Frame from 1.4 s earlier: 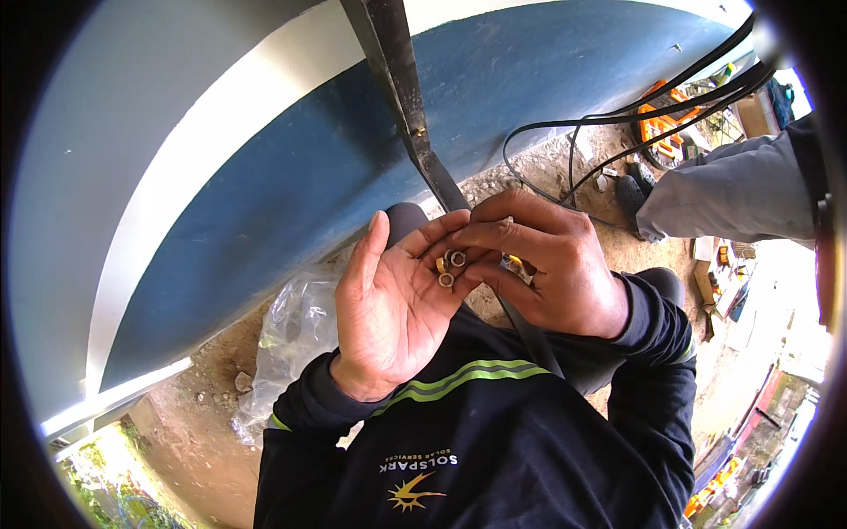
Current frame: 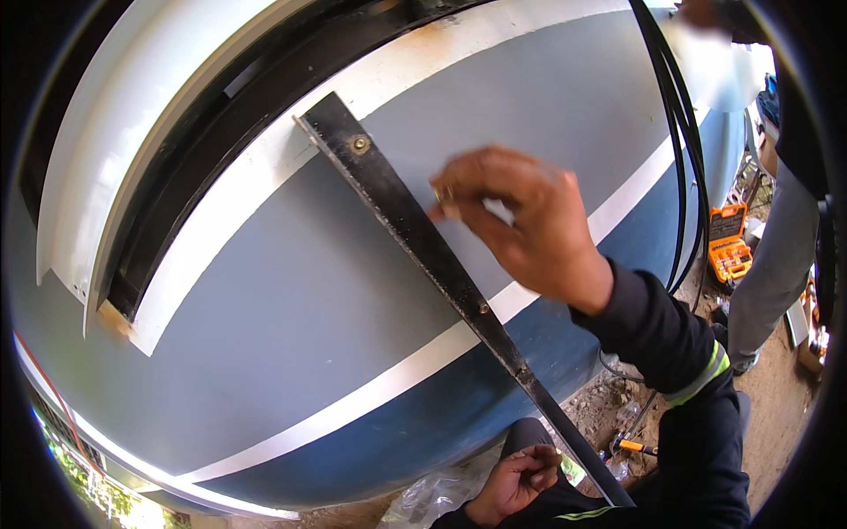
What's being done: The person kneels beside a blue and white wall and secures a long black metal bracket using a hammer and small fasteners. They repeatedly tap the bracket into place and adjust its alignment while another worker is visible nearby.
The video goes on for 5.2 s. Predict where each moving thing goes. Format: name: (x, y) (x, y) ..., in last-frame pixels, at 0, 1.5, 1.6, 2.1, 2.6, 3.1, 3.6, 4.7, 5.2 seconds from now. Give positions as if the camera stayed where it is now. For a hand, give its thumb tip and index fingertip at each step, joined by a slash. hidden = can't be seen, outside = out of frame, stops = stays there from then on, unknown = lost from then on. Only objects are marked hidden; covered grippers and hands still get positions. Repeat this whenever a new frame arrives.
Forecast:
small brass hex nut: (441, 197) (362, 142) stops
left hand: (538, 462)/(550, 451) (523, 458)/(520, 464) (522, 458)/(519, 464) (519, 460)/(516, 465) stops
right hand: (459, 206)/(449, 196) (367, 149)/(375, 139) (368, 148)/(371, 137) (381, 145)/(366, 138) (374, 145)/(365, 134) (373, 147)/(382, 139) (380, 145)/(365, 140) (375, 150)/(380, 138) (382, 147)/(369, 138)

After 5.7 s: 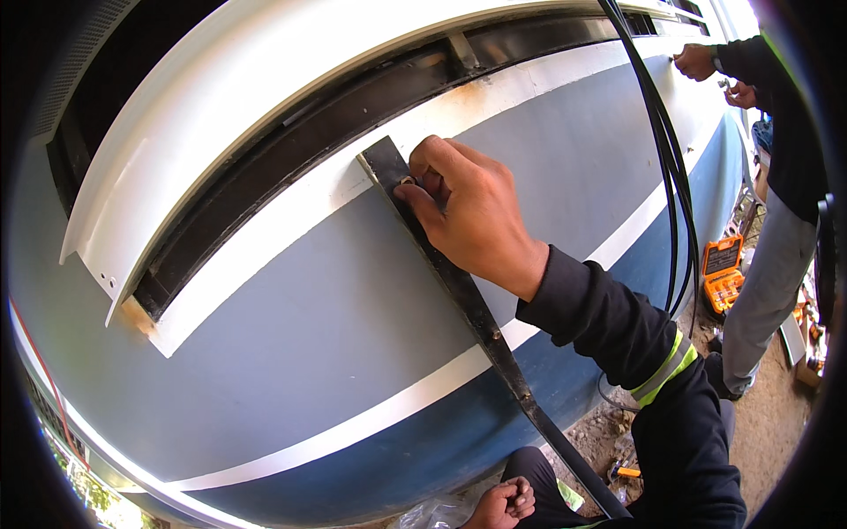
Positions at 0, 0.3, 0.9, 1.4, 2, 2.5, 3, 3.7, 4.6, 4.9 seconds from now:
left hand: (521, 487)/(518, 491) (520, 489)/(517, 493) (522, 491)/(518, 496) (504, 476)/(507, 472) (487, 461)/(490, 457) (473, 476)/(475, 471) (435, 449)/(442, 445) (395, 226)/(374, 268) stops
right hand: (407, 190)/(418, 183) (417, 190)/(411, 176) (418, 182)/(418, 179) (410, 182)/(419, 175) (394, 173)/(426, 183) (407, 173)/(439, 187) (556, 339)/(552, 349) (509, 316)/(524, 308) (450, 283)/(471, 289) (461, 277)/(476, 280)

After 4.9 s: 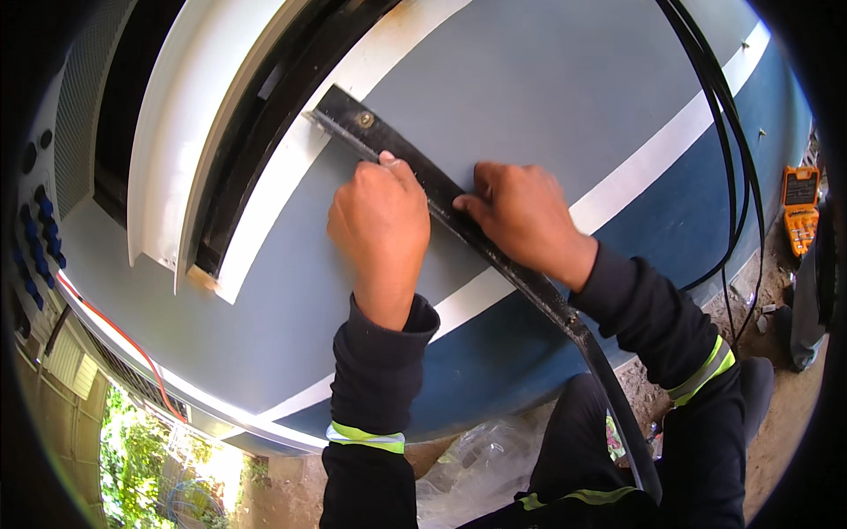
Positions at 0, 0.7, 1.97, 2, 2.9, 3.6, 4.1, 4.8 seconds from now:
left hand: (387, 157)/(386, 196) (466, 259)/(457, 282) (517, 390)/(527, 394) (524, 397)/(534, 399) (566, 448)/(568, 449) stops
right hand: (472, 195)/(492, 197) (616, 335)/(621, 336) (592, 310)/(596, 304) (594, 306)/(596, 299) (401, 108)/(384, 99) (398, 109)/(387, 106) (401, 112)/(395, 108) (370, 111)/(415, 112)

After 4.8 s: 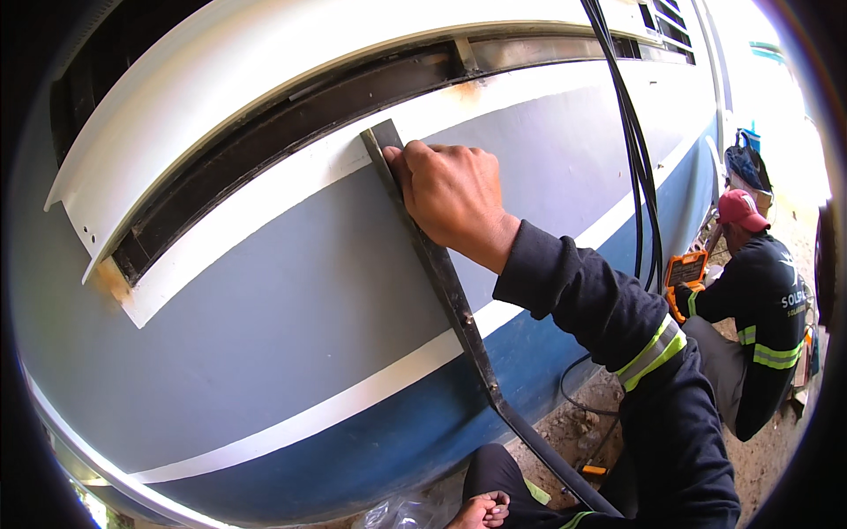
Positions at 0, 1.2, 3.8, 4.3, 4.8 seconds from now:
right hand: (387, 158)/(417, 174) (398, 181)/(411, 168) unknown

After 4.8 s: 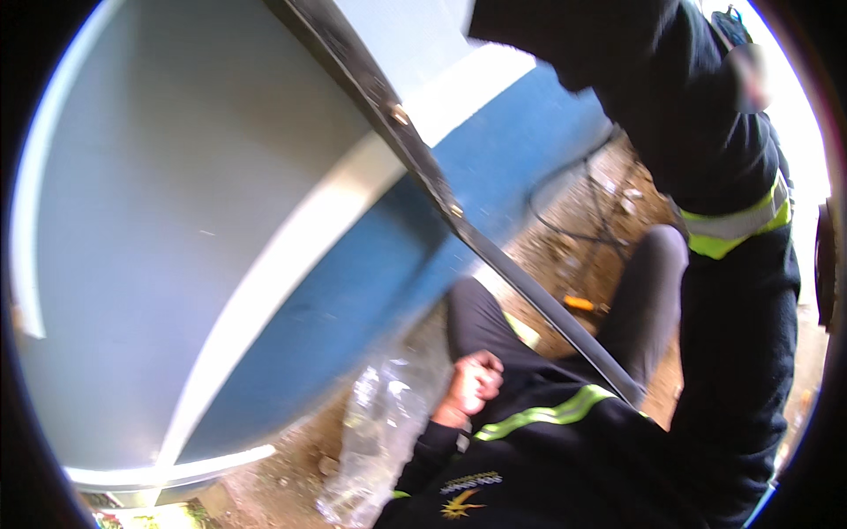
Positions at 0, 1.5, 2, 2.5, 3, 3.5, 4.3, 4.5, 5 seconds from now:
left hand: (487, 380)/(493, 368) (482, 374)/(490, 364) (387, 327)/(389, 313) (282, 282)/(289, 261) (329, 273)/(317, 262) (335, 268)/(331, 256) (344, 247)/(355, 228) (328, 230)/(331, 212) outside/(171, 31)
right hand: outside (508, 117)/(526, 122) (602, 236)/(606, 236) (593, 274)/(594, 277) (579, 276)/(579, 277) (589, 260)/(589, 260) (560, 277)/(558, 282) (559, 315)/(559, 319) (568, 381)/(559, 385)

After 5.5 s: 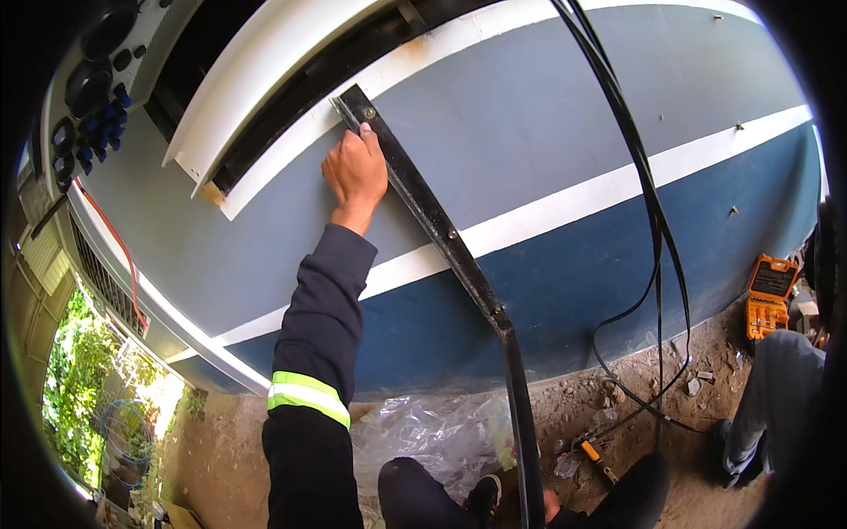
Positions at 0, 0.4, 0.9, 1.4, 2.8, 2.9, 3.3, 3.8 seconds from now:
left hand: (368, 122)/(362, 149) (368, 126)/(362, 150) (370, 126)/(365, 140) (374, 125)/(369, 136) (377, 132)/(358, 138) (378, 135)/(355, 138) (376, 145)/(349, 139) (377, 146)/(357, 145)
right hand: (529, 479)/(513, 487) (520, 478)/(514, 497) (516, 482)/(513, 493) (518, 240)/(511, 245) (373, 134)/(367, 122) (373, 133)/(372, 123) (365, 134)/(370, 117) (377, 135)/(376, 115)

